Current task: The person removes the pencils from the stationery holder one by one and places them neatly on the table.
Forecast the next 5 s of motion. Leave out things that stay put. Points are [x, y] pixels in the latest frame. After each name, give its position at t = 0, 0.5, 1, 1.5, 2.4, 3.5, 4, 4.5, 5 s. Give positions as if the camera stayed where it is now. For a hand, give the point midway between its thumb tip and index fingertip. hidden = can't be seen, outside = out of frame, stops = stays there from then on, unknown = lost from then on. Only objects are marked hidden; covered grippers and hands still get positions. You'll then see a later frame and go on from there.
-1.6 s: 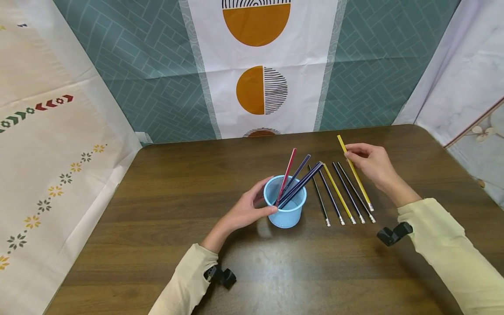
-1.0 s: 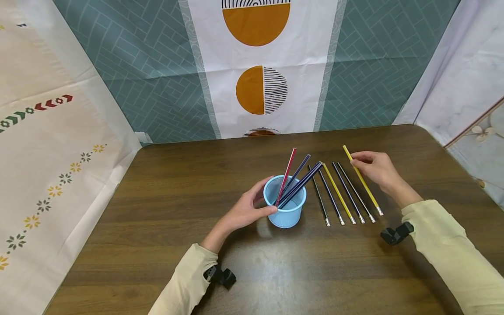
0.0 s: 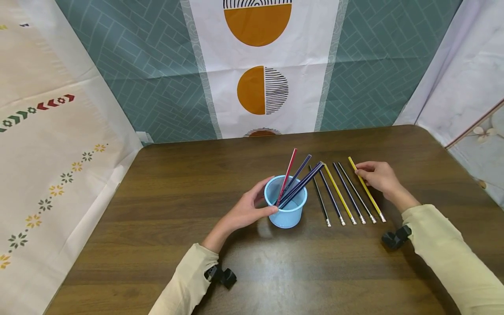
right hand: [354, 170] [354, 172] [354, 172] [353, 171] [332, 174] [314, 183] [308, 183] [304, 183] [302, 185]

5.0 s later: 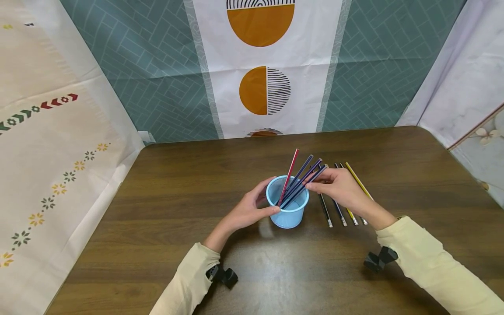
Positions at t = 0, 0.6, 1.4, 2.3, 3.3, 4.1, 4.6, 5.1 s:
dark blue pencil: [305, 186] [307, 186] [316, 179] [338, 166] [344, 169] [354, 174] [362, 180] [371, 185]
right hand: [304, 185] [306, 186] [319, 178] [336, 152] [339, 150] [346, 154] [352, 160] [358, 166]

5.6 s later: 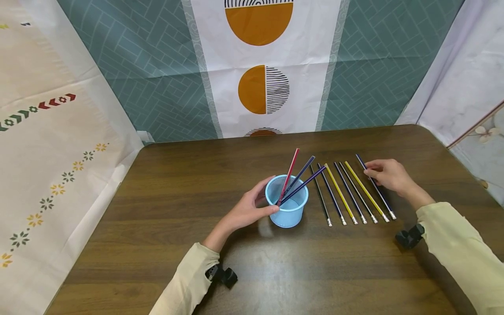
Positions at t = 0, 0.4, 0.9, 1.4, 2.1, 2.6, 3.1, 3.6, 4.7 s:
right hand: [363, 169] [365, 171] [364, 173] [365, 172] [356, 166] [342, 172] [322, 179] [309, 183] [303, 184]

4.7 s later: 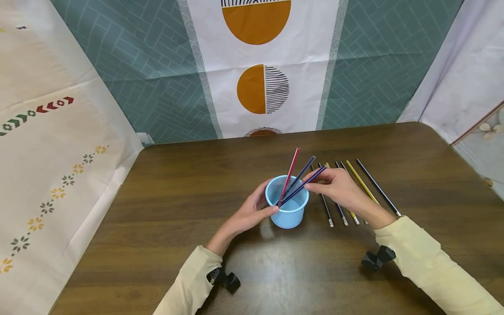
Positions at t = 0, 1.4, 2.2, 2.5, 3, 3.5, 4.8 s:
purple pencil: [302, 186] [302, 186] [310, 179] [312, 175] [320, 162] [333, 154] [360, 168]
right hand: [303, 185] [302, 183] [307, 177] [310, 173] [318, 158] [330, 148] [351, 149]

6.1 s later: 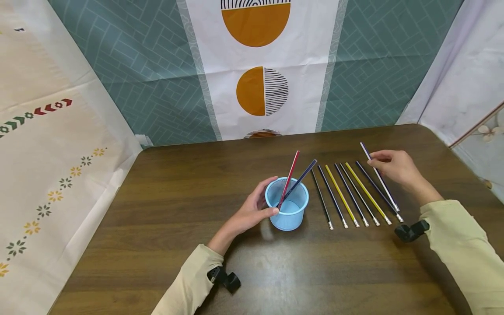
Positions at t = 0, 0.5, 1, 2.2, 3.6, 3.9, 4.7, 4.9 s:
purple pencil: [380, 177] [386, 183] [387, 185] stops
right hand: [368, 159] [373, 166] [374, 169] [374, 172] [343, 166] [331, 170] [303, 179] [300, 178]

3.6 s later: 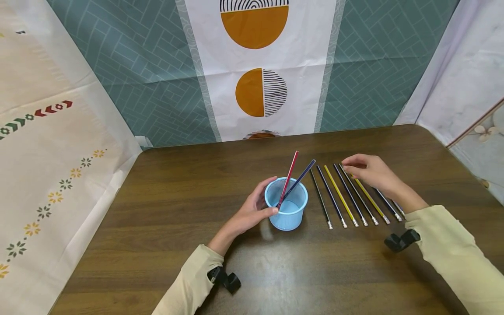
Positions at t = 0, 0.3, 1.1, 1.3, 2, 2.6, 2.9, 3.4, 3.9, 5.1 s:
dark blue pencil: [296, 184] [296, 184] [296, 184] [296, 184] [295, 184] [298, 182] [301, 181] [304, 180] [306, 176] [316, 164]
right hand: [342, 166] [330, 170] [302, 178] [299, 178] [296, 179] [298, 178] [300, 175] [303, 175] [306, 172] [315, 155]

